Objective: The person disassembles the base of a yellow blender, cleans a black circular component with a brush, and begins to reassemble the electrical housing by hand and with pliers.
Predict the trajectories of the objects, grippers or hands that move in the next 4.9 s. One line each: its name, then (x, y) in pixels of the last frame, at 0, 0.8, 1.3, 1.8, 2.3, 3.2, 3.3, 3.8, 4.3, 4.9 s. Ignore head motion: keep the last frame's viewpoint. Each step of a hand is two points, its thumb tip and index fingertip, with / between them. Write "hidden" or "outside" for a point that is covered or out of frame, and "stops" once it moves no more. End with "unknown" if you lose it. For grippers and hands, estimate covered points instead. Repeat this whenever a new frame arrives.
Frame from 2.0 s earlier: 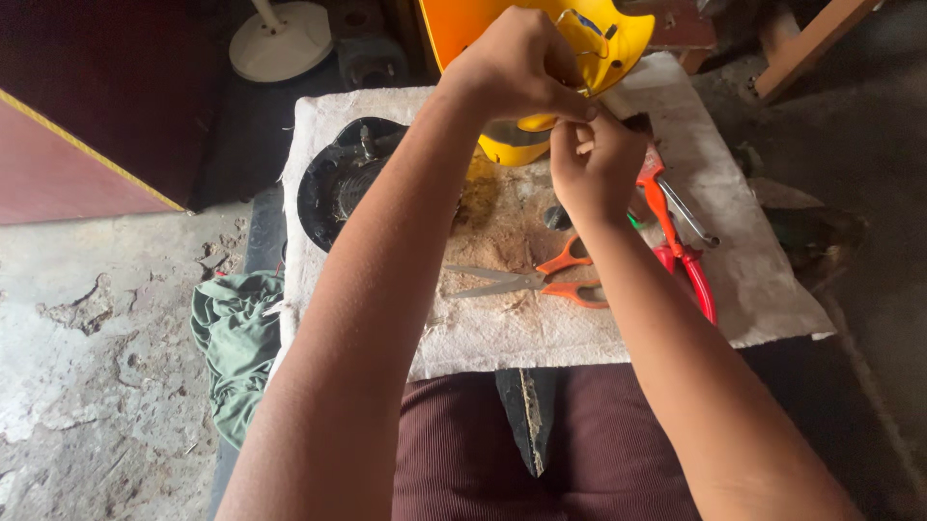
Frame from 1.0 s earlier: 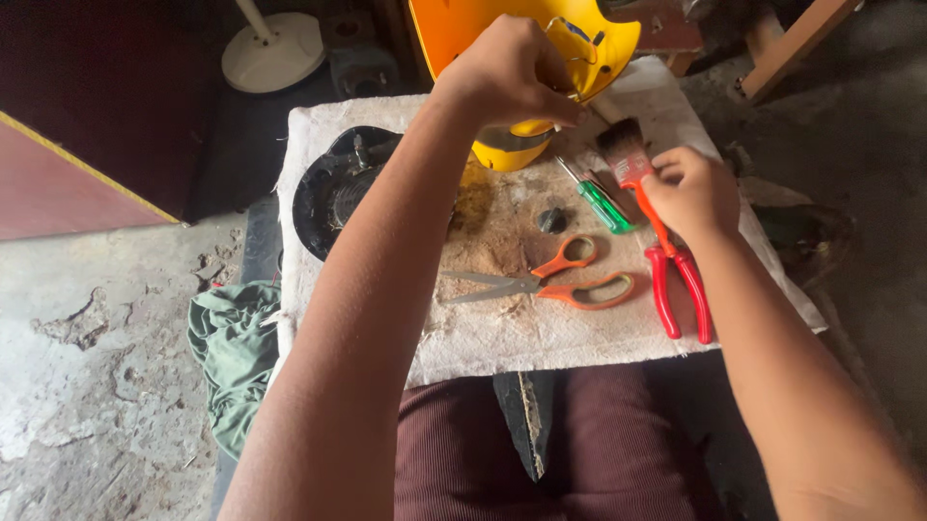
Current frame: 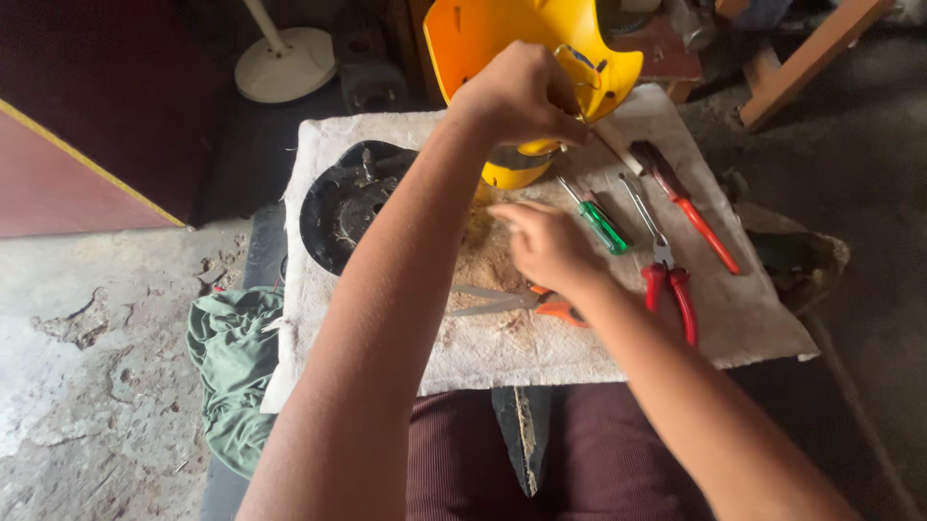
olive-green-handled pliers: hidden hidden hidden hidden hidden (562, 213) (556, 222) (565, 222) (613, 190) (607, 178)
black circular base cover: (355, 205) (348, 208) (346, 209) (338, 213) (339, 220) (340, 210) stops
left hand: (581, 140)/(569, 110) (575, 142)/(566, 115) (576, 141)/(566, 113) (579, 137)/(568, 111) (583, 140)/(573, 113) (583, 123)/(574, 103) stops
right hand: (516, 224)/(492, 205) (430, 199)/(446, 179) (436, 184)/(440, 165) (425, 188)/(439, 168) (432, 202)/(464, 188) (547, 209)/(558, 193) (520, 234)/(539, 211) (589, 245)/(596, 220) (631, 235)/(619, 211) (615, 249)/(631, 212)

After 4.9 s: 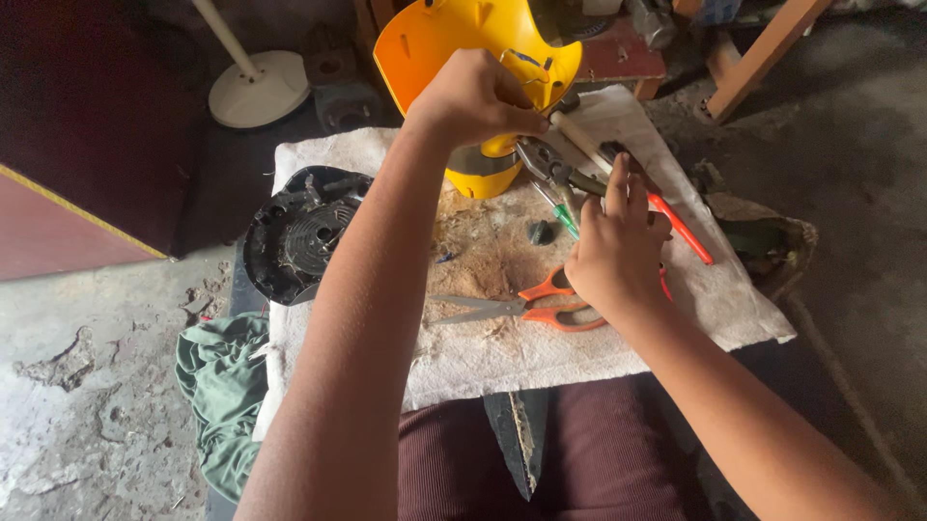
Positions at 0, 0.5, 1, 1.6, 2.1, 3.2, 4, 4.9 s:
olive-green-handled pliers: (571, 182) (567, 182) (560, 186) (561, 203) (561, 213) (558, 192) (564, 186) (556, 191)
right hand: (584, 252)/(597, 215) (576, 250)/(593, 212) (561, 250)/(580, 218) (570, 263)/(540, 234) (583, 267)/(519, 225) (561, 249)/(579, 208) (569, 247)/(585, 212) (558, 258)/(573, 215)

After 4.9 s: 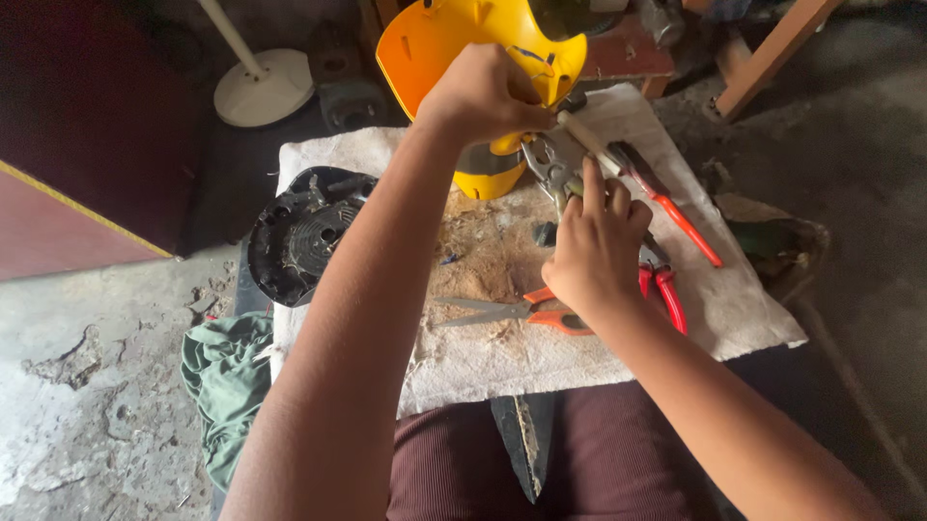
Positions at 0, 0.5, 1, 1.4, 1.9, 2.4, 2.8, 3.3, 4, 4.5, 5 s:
olive-green-handled pliers: (563, 185) (567, 180) (568, 184) (568, 181) (564, 182) (565, 186) (570, 185) (506, 240) (511, 247) stops
small black knob: (545, 234) (545, 234) (545, 234) (545, 234) (545, 234) (545, 234) (545, 234) (545, 234) (545, 234) (553, 228) (543, 143)
left hand: (550, 122)/(537, 103) (548, 123)/(535, 108) (548, 122)/(538, 107) (550, 124)/(538, 108) (546, 125)/(532, 113) (541, 127)/(528, 112) (546, 123)/(532, 111) (554, 74)/(518, 94) (529, 100)/(522, 92) stops
right hand: (565, 253)/(581, 210) (562, 252)/(582, 209) (574, 242)/(581, 210) (568, 248)/(584, 208) (566, 244)/(581, 216) (575, 239)/(582, 226) (581, 238)/(589, 224) (514, 265)/(511, 241) (551, 171)/(549, 170) (556, 247)/(540, 233) (555, 150)/(551, 142)

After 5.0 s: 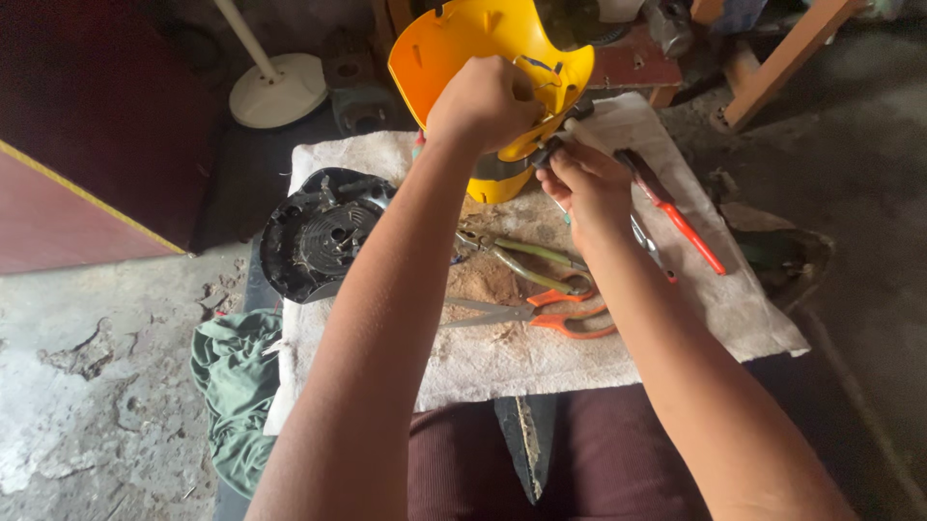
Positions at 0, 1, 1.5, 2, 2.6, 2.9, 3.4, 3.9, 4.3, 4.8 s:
right hand: (558, 158)/(554, 150) (557, 155)/(558, 146) (562, 154)/(564, 145) (549, 166)/(561, 143) (543, 166)/(551, 151) (551, 155)/(548, 159) (552, 149)/(547, 157) (562, 153)/(567, 150) (558, 150)/(547, 161) (536, 158)/(547, 160)

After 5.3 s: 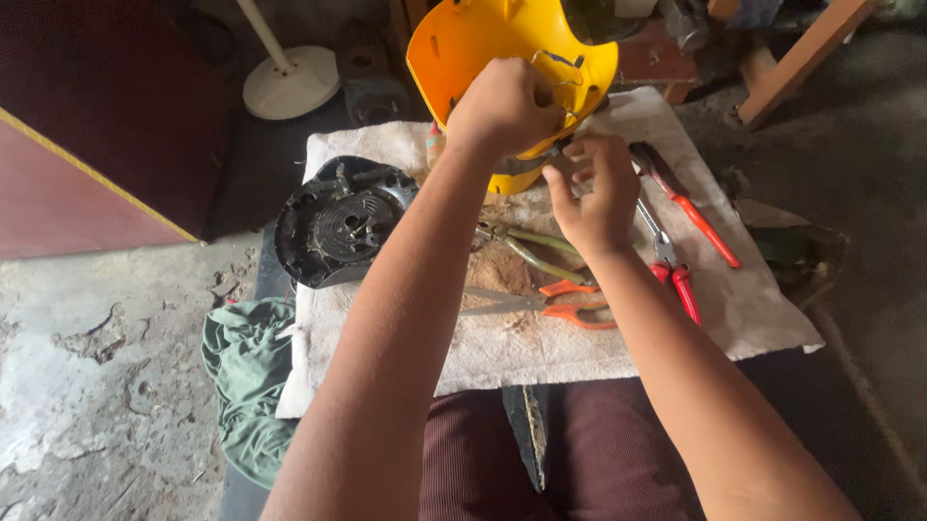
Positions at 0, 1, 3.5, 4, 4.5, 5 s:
yellow blender housing: (511, 84) (510, 89) (498, 141) (495, 135) stops
left hand: (553, 119)/(542, 112) (554, 117)/(545, 109) (419, 46)/(403, 54) (421, 44)/(410, 46) (427, 52)/(414, 50) (434, 48)/(428, 38)
right hand: (551, 169)/(572, 157) (573, 144)/(579, 136) (569, 89)/(583, 52) (532, 101)/(541, 87) (587, 49)/(589, 66) (560, 90)/(563, 83)

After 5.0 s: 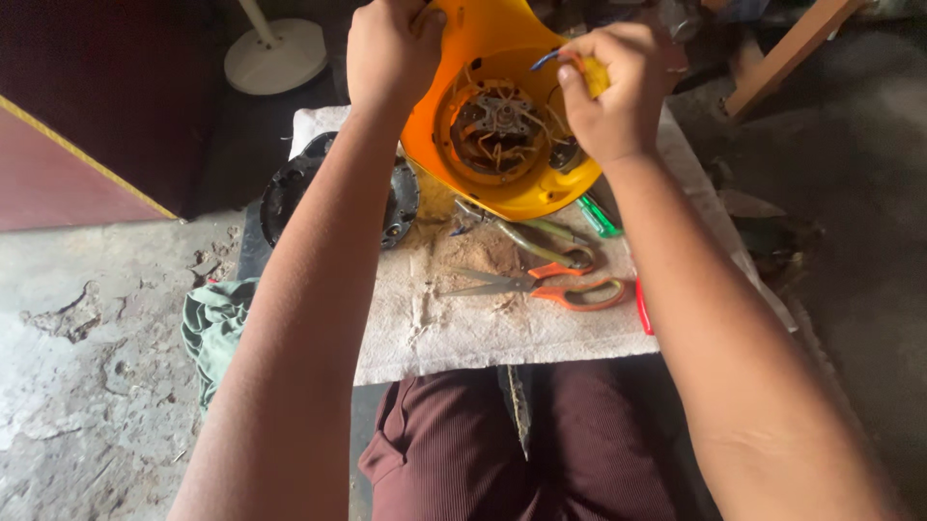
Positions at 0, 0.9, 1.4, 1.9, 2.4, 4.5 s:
left hand: (440, 16)/(434, 5) (433, 15)/(412, 9) stops
right hand: (567, 65)/(570, 58) (564, 83)/(540, 70) (551, 66)/(538, 26) (563, 48)/(559, 31) (559, 52)/(564, 31) (579, 48)/(587, 41)

